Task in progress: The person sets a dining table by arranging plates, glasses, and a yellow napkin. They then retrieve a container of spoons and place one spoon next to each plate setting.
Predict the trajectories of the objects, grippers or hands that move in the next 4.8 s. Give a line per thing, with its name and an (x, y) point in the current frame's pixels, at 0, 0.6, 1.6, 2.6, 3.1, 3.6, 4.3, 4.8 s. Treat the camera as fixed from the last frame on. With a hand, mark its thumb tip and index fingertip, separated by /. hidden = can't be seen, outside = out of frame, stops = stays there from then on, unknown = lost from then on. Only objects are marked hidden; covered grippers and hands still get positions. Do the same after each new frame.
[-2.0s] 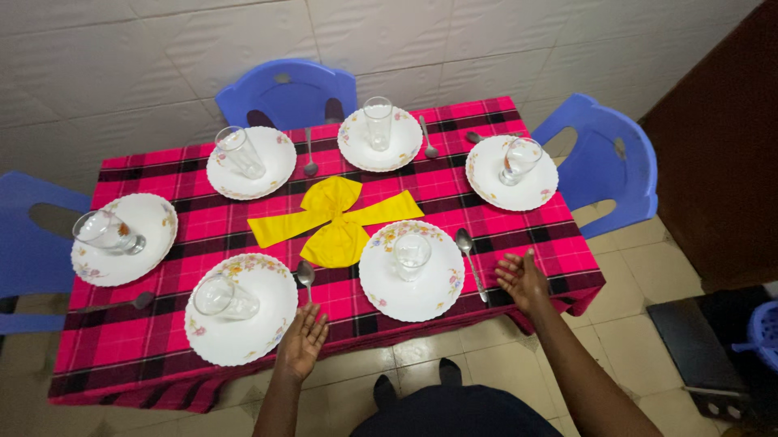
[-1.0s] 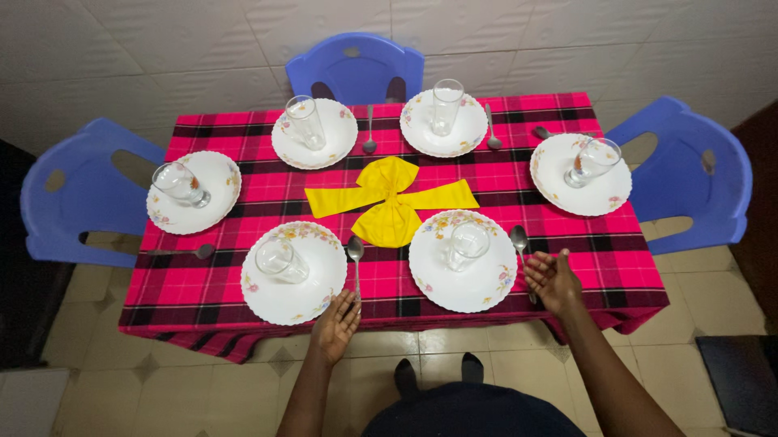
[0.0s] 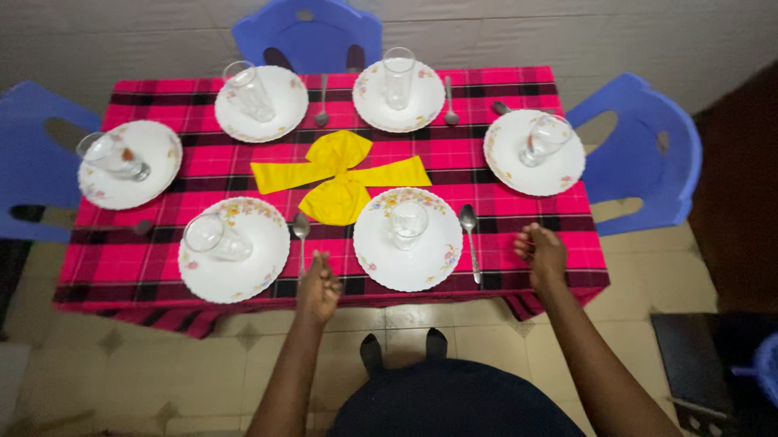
clear tall drinking glass: (218, 238) (218, 238) (218, 238) (207, 171) (191, 172) stops
clear tall drinking glass: (407, 226) (407, 226) (407, 226) (407, 226) (407, 226) (407, 226) (390, 220) (438, 164)
left hand: (314, 254)/(327, 257) (291, 313)/(309, 328) (174, 294)/(168, 283) (151, 245)/(150, 237) (139, 252)/(145, 243) (185, 231)/(194, 220) (311, 234)/(314, 223) (329, 233)/(330, 223)
right hand: (535, 225)/(528, 230) (447, 211)/(430, 223) (186, 280)/(184, 218) (185, 184)/(183, 140) (177, 197)/(179, 140) (288, 211)/(302, 189) (368, 218)/(390, 176) (415, 168)/(433, 129)

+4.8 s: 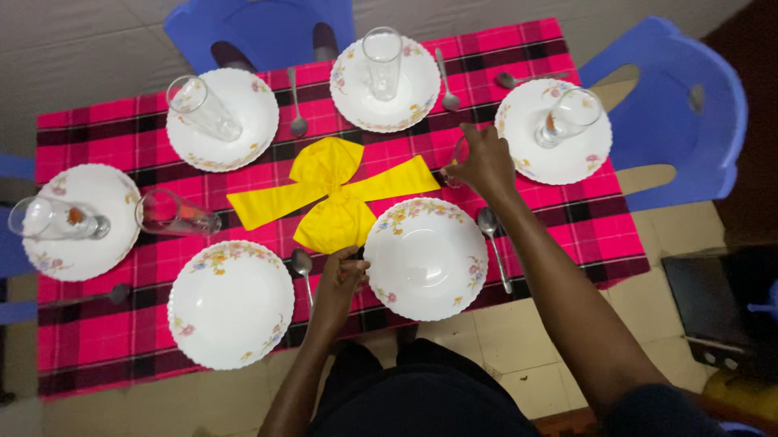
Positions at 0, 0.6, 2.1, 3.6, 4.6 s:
clear tall drinking glass: (464, 159) (463, 154) (497, 159) stops
white floral plate: (425, 259) (425, 259) (349, 264) (236, 309) (238, 309)
left hand: (360, 266)/(356, 251) (355, 266)/(351, 254) (288, 287)/(284, 273) (158, 325)/(155, 316) (165, 324)/(157, 318)
right hand: (447, 174)/(464, 124) (435, 172)/(468, 110) (403, 230)/(404, 216) (265, 296)/(280, 274) (256, 300)/(273, 275)

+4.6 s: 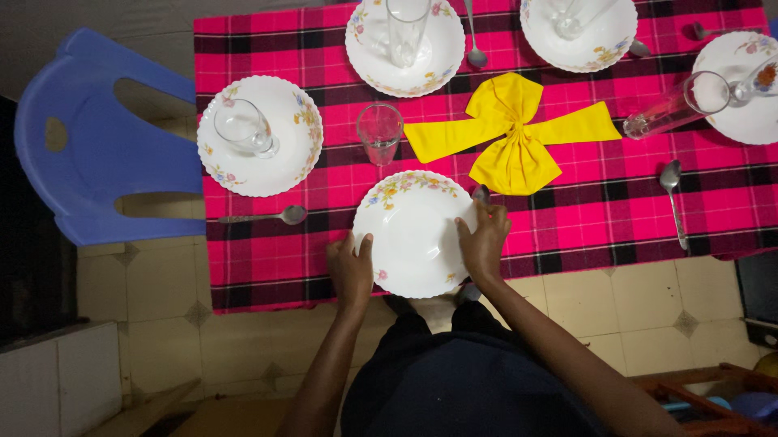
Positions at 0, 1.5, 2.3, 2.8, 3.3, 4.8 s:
clear tall drinking glass: (379, 134) (379, 134) (379, 134) (386, 131) (390, 121) (418, 127)
clear glass with orange print: (246, 127) (246, 127) (246, 127) (257, 135) (343, 130) (376, 135)
white floral plate: (260, 136) (260, 136) (260, 136) (260, 136) (260, 136) (284, 142)
left hand: (370, 238)/(351, 233) (292, 205)/(240, 198) (278, 152)/(194, 131) (287, 136)/(206, 99) (356, 138)/(298, 85) (231, 157)/(219, 149)
right hand: (457, 223)/(476, 200) (407, 213)/(418, 182) (371, 171)/(401, 112) (356, 145)/(386, 101) (360, 135)/(391, 91) (317, 168)/(327, 154)

